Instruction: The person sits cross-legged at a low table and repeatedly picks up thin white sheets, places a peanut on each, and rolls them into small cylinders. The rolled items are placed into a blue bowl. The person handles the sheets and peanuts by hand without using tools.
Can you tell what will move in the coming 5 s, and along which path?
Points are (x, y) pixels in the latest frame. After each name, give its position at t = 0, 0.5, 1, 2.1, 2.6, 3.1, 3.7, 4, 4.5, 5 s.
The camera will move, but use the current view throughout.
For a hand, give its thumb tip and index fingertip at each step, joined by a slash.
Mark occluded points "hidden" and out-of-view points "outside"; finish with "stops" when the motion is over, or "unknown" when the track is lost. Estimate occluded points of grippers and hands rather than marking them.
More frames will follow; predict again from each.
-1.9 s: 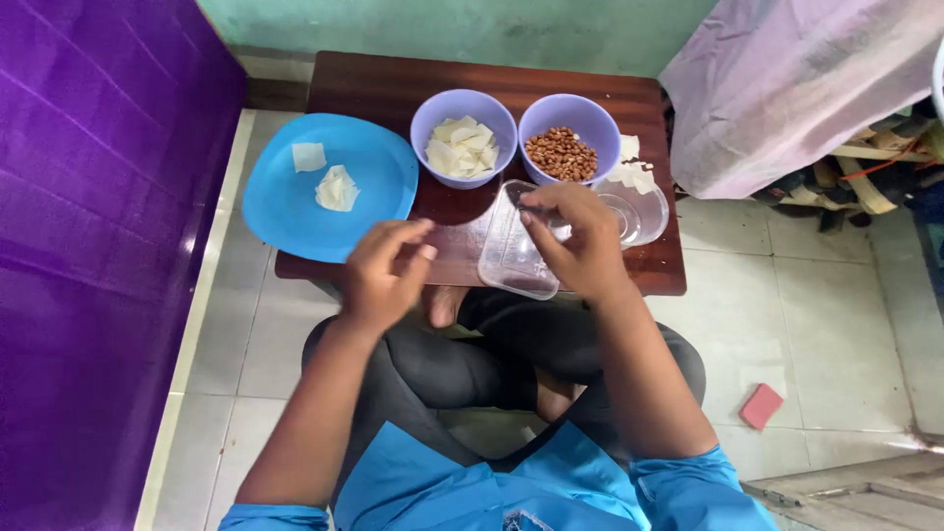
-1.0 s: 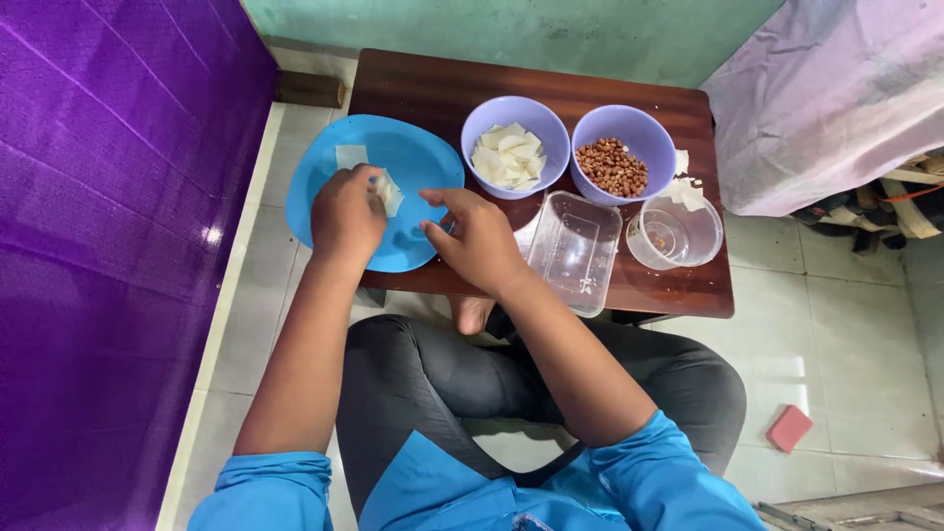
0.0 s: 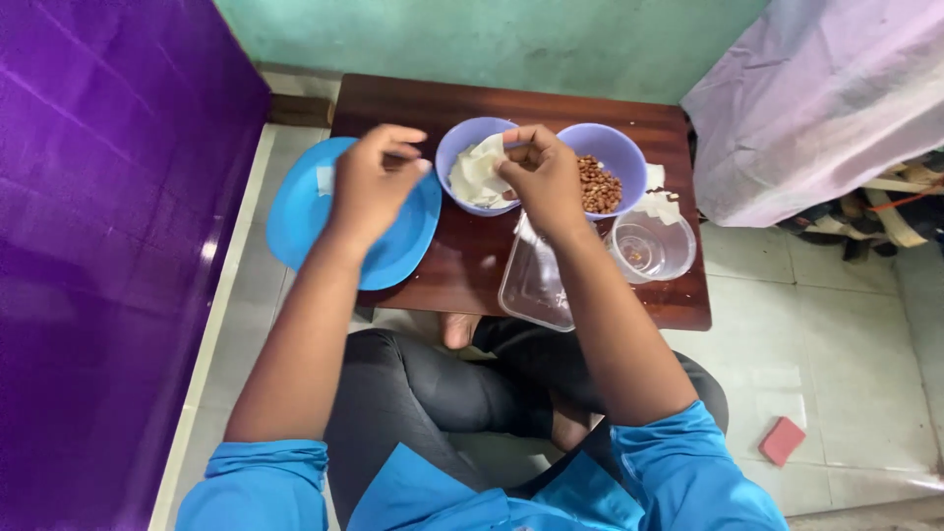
single thin white square sheet: (325, 180) (337, 173) (448, 209) (595, 272) (598, 263) (604, 251) stops
pile of white sheet scraps: (658, 201) (658, 201) (658, 201) (658, 201) (658, 201) (659, 184) (654, 187) (658, 187) (667, 184) (670, 178)
clear rectangular plastic container: (541, 273) (541, 273) (541, 273) (586, 256) (571, 248) stops
left hand: (424, 168)/(421, 140) (343, 186)/(344, 179) (439, 211)/(448, 208) (561, 274)/(565, 277) (560, 259)/(566, 263) (570, 266)/(574, 254) stops
right hand: (497, 164)/(502, 141) (433, 195)/(428, 174) (442, 227)/(451, 181) (658, 265)/(675, 254) (718, 215)/(723, 203) (651, 195)/(651, 160) (656, 205)/(636, 168) (653, 202)/(642, 174) (651, 201)/(664, 184) (664, 183)/(661, 155)

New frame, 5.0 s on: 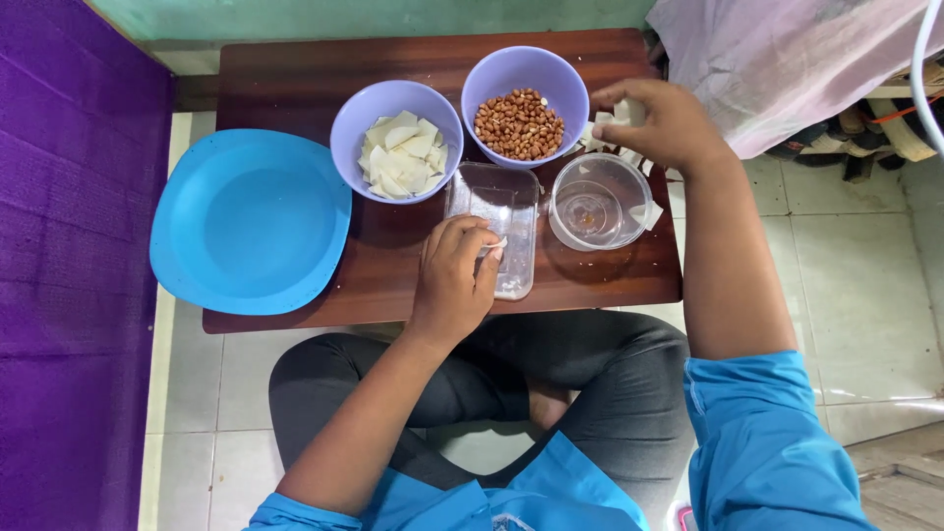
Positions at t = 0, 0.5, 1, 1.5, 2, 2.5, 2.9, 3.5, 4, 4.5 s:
single thin white square sheet: (497, 245) (498, 246) (496, 244) (497, 246) (495, 246) (494, 244) (496, 242) (495, 244) (468, 238) (469, 237)
pile of white sheet scraps: (612, 130) (604, 129) (610, 138) (610, 138) (601, 130) (599, 96) (600, 84) (601, 93) stops
left hand: (494, 258)/(495, 241) (493, 258)/(495, 239) (499, 249)/(498, 246) (498, 251)/(496, 246) (493, 258)/(492, 238) (494, 256)/(492, 238) (494, 255)/(493, 237) (492, 259)/(491, 240) (472, 250)/(469, 234) (479, 243)/(473, 239)
right hand: (606, 137)/(599, 103) (589, 150)/(583, 111) (644, 217)/(650, 178) (639, 181)/(652, 103) (587, 176)/(591, 99) (592, 117)/(579, 78) (604, 102)/(586, 53) (584, 156)/(597, 143) (585, 139)/(595, 145) (620, 129)/(614, 136)

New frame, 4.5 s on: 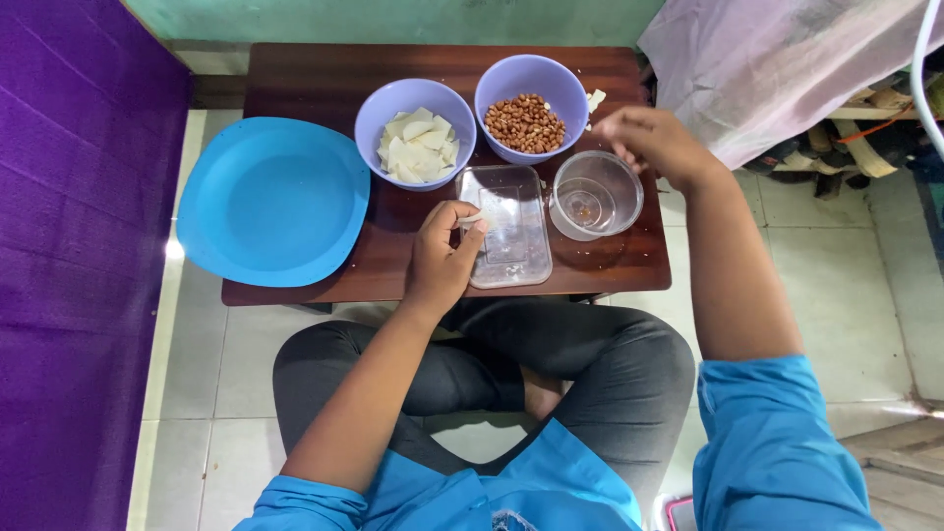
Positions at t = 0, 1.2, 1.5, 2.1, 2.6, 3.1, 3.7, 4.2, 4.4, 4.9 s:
single thin white square sheet: (475, 220) (496, 230) (478, 217) (431, 212) (317, 254) (381, 247) (484, 232) (487, 229) (486, 231) (481, 237)
left hand: (484, 225)/(479, 222) (500, 240)/(497, 229) (483, 225)/(476, 217) (439, 216)/(429, 216) (323, 262)/(323, 257) (386, 255)/(384, 252) (482, 239)/(482, 223) (481, 237)/(480, 220) (481, 237)/(480, 220) (478, 243)/(476, 227)
right hand: (611, 130)/(605, 137) (508, 247)/(515, 221) (500, 250)/(511, 220) (494, 256)/(502, 226) (401, 223)/(404, 186) (431, 248)/(433, 221) (497, 251)/(501, 241) (503, 247)/(507, 239) (503, 247)/(507, 240) (497, 249)/(499, 240)

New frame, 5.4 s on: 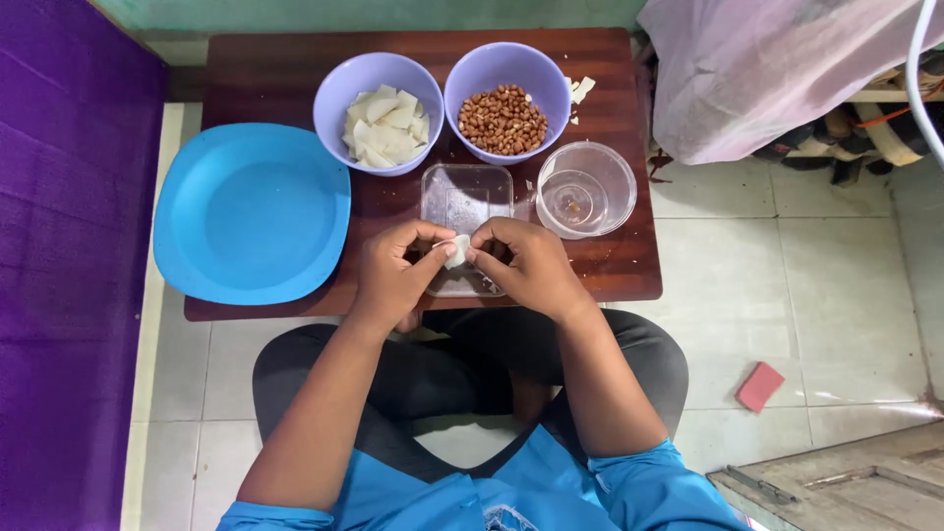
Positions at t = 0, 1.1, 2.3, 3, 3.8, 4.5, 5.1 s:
left hand: (453, 253)/(456, 240) (446, 253)/(450, 236) (449, 245)/(450, 239) (452, 251)/(451, 217) (449, 252)/(449, 226) stops

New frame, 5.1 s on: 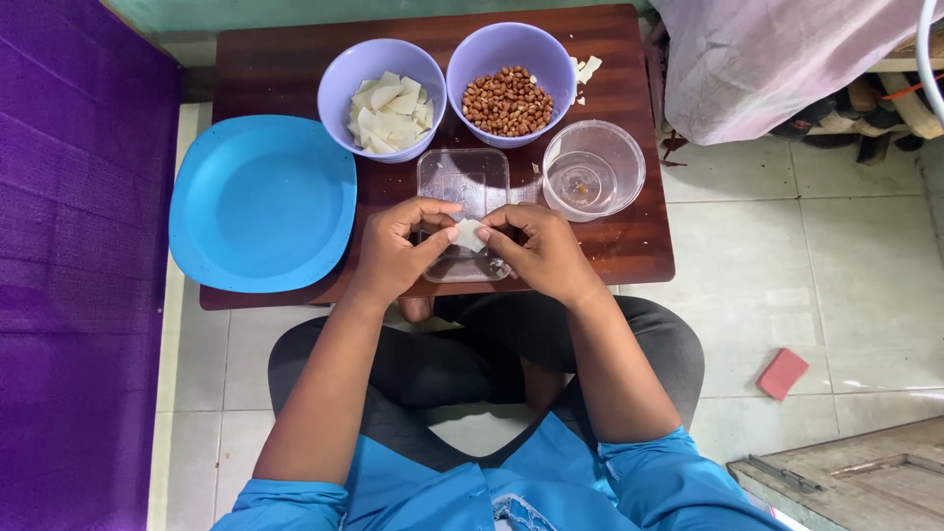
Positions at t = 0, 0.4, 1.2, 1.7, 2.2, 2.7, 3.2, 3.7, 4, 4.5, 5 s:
left hand: (453, 234)/(456, 210) (452, 235)/(455, 212) (462, 239)/(460, 221) (459, 239)/(460, 225) (458, 241)/(460, 225) (460, 242)/(463, 226) (465, 249)/(463, 229) (459, 237)/(459, 230) (460, 235)/(465, 223) (453, 233)/(462, 218) (466, 237)/(462, 228)
right hand: (480, 235)/(479, 236) (481, 236)/(479, 234) (483, 235)/(479, 231) (491, 234)/(487, 223) (492, 234)/(487, 223) (488, 241)/(481, 220) (486, 233)/(486, 235) (491, 237)/(491, 226) (493, 231)/(499, 218) (500, 239)/(486, 225) (489, 236)/(489, 230)

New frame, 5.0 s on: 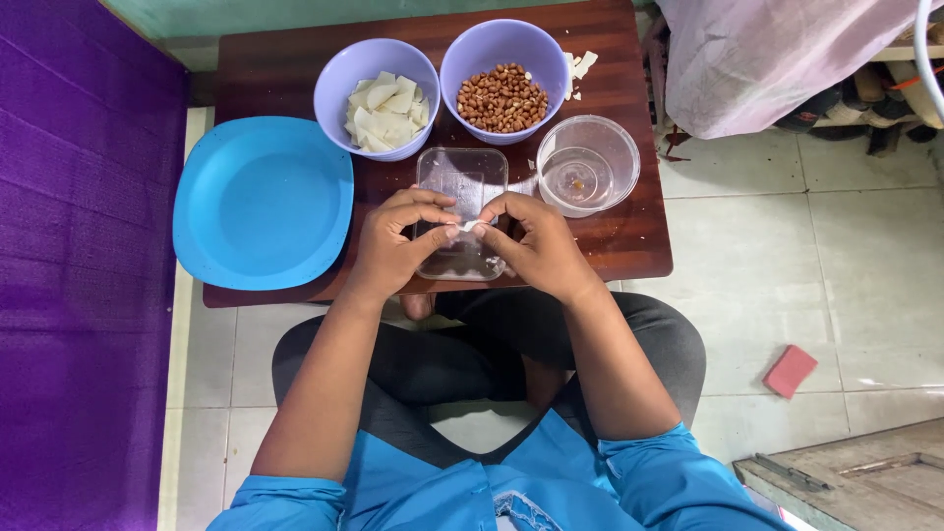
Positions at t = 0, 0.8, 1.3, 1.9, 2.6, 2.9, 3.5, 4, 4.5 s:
right hand: (481, 230)/(481, 225) (478, 236)/(481, 231) (482, 232)/(481, 229) (481, 227)/(482, 223) (481, 229)/(479, 221) (481, 229)/(477, 217) (484, 229)/(476, 213) (477, 232)/(473, 206) (469, 242)/(477, 220)

